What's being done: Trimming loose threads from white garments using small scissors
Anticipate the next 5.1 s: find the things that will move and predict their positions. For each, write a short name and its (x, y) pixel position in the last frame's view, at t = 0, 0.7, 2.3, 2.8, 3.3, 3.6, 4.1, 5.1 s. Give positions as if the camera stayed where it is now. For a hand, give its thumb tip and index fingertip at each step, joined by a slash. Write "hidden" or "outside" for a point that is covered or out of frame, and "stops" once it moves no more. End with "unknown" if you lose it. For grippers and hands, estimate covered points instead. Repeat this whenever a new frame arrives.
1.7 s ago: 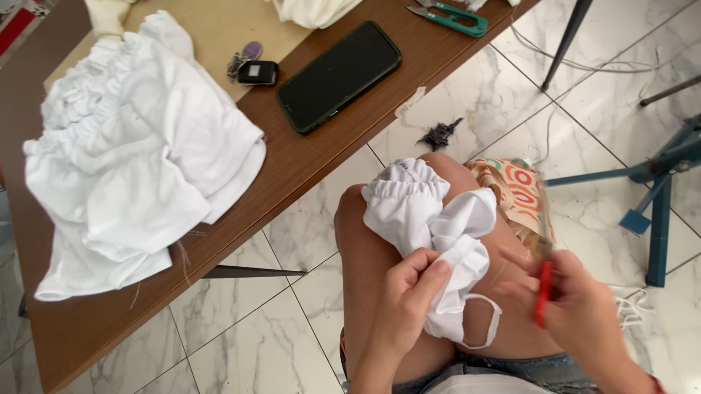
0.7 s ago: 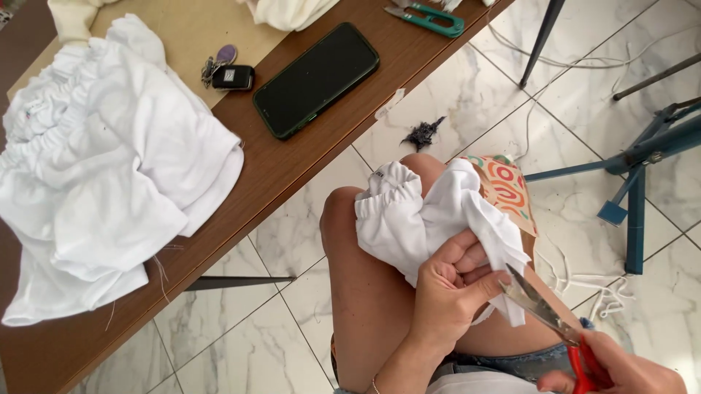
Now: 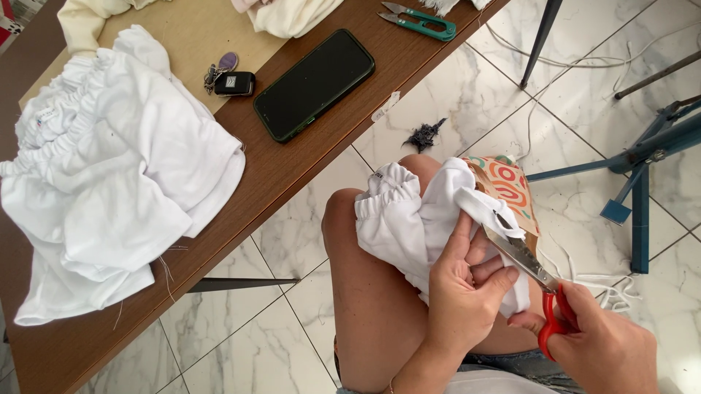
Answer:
white shorts with elastic waistband: (436, 224) (432, 222) (411, 243) (403, 251) (404, 246) (399, 248) (409, 243) (415, 273)
red-handled scissors: (544, 285) (572, 319) (489, 366) stops
green thread snips: (419, 22) (419, 22) (419, 22) (435, 48) (478, 274) (467, 281) (440, 7) (400, 22)
left hand: (520, 270)/(474, 200) (498, 267)/(456, 195) (409, 276)/(419, 285) (401, 287)/(406, 293) (410, 281)/(412, 287) (403, 281)/(407, 283) (443, 286)/(429, 271) (433, 317)/(420, 296)
right hand: (516, 318)/(567, 304) (552, 356)/(566, 326) unknown

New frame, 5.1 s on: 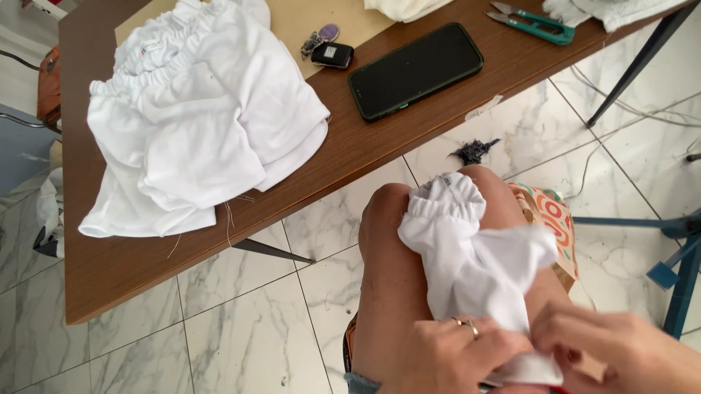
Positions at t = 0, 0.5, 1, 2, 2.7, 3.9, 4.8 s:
white shorts with elastic waistband: (476, 268) (488, 267) (478, 266) (512, 228) (491, 235) (492, 230) (487, 231)
green thread snips: (532, 23) (532, 23) (552, 7) (620, 343) (610, 381) (574, 341) (575, 336)
left hand: (500, 311)/(488, 289) (464, 226)/(460, 224) (448, 188)/(449, 180) (466, 281)/(475, 295) (566, 331)/(542, 314) (520, 316)/(516, 320) (505, 312)/(491, 297)
right hand: (553, 330)/(556, 329) (531, 167)/(518, 164) (583, 21)/(579, 5) (629, 329)/(605, 293) (592, 380)/(571, 335) (563, 358)/(581, 352) (564, 352)/(587, 357)

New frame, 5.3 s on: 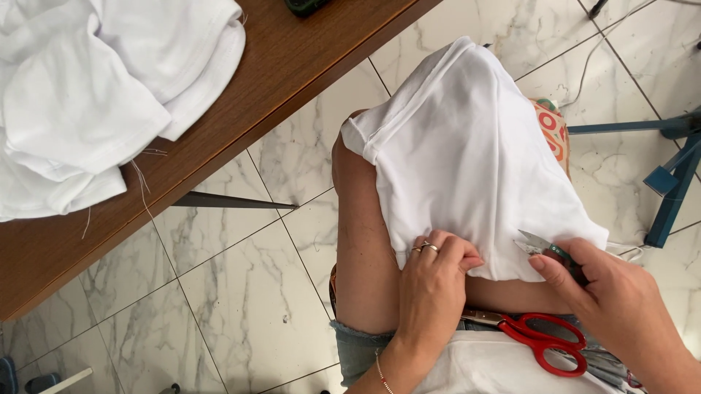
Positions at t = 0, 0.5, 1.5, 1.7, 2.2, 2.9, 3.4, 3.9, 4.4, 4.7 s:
green thread snips: (553, 254) (527, 276) (510, 278) (499, 273) (552, 258) (504, 273) (613, 280) (612, 212) (636, 219) (598, 228)
left hand: (473, 252)/(468, 259) (470, 260)/(461, 265) (469, 264)/(461, 267) (468, 265)/(460, 268) (465, 258)/(454, 255) (463, 265)/(454, 266) (505, 291)/(475, 283) (497, 206)/(470, 213) (514, 200)/(518, 210) (529, 209)/(518, 223)
right hand: (541, 267)/(557, 263) (519, 280)/(544, 283) (504, 283)/(538, 296) (499, 279)/(530, 295) (535, 271)/(563, 284) (496, 279)/(525, 284) (548, 288)/(601, 281) (558, 218)/(611, 231) (597, 221)/(623, 225) (584, 233)/(581, 234)

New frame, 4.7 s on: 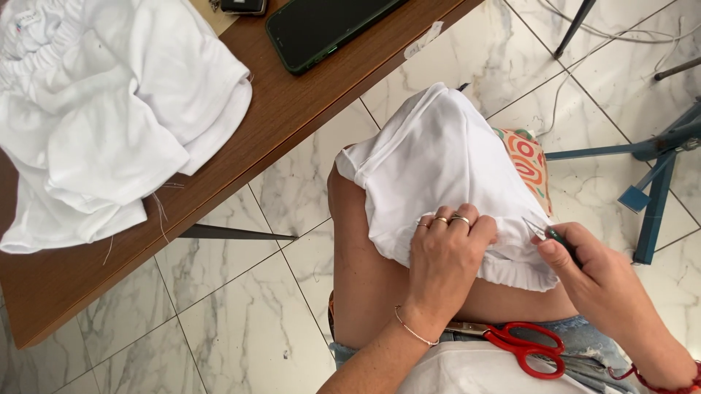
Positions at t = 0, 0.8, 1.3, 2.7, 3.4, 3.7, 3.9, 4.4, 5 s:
green thread snips: (556, 240) (530, 249) (498, 238) (499, 244) (552, 232) (571, 226) (552, 220) (552, 221) (550, 241)
left hand: (490, 224)/(482, 236) (483, 215)/(477, 224) (468, 216)/(464, 216) (411, 206)/(407, 208) (471, 220)/(454, 219) (330, 203)/(332, 199) (304, 212)/(285, 193) (504, 219)/(494, 223) (449, 199)/(451, 202)
right hand: (544, 244)/(544, 246) (520, 254)/(551, 270) (485, 248)/(527, 263) (490, 256)/(523, 262) (540, 238)/(551, 260) (538, 241)/(555, 242) (526, 232)/(534, 222) (554, 228)/(550, 239) (531, 246)/(540, 246)

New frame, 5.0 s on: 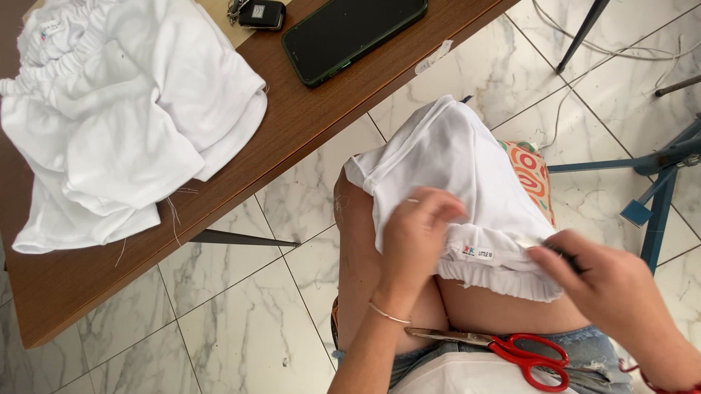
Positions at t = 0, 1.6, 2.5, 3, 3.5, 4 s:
white shorts with elastic waistband: (455, 195) (449, 205) (649, 257) outside outside (468, 277)
green thread snips: (556, 254) outside stops
left hand: (457, 210)/(459, 213) (309, 212)/(314, 203) (513, 238)/(504, 219) outside (677, 190)/(596, 204) (390, 261)/(376, 262)
right hand: (537, 258)/(546, 258) (547, 216)/(535, 202) unknown

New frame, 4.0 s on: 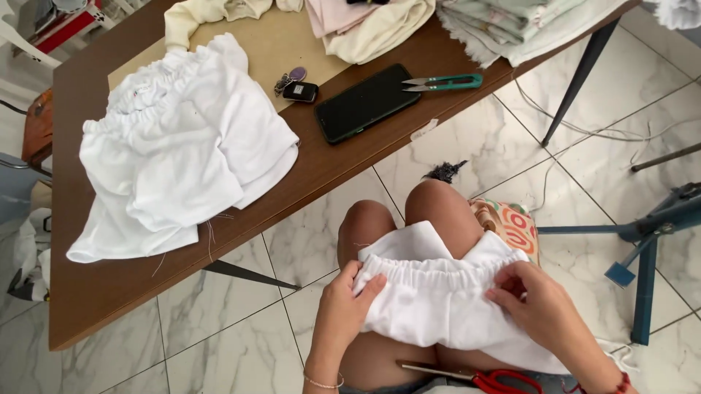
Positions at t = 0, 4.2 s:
white shorts with elastic waistband: (449, 298) (439, 277)
left hand: (383, 278)/(372, 281) (339, 267)/(358, 278)
right hand: (488, 295)/(500, 288) (511, 213)/(527, 171)

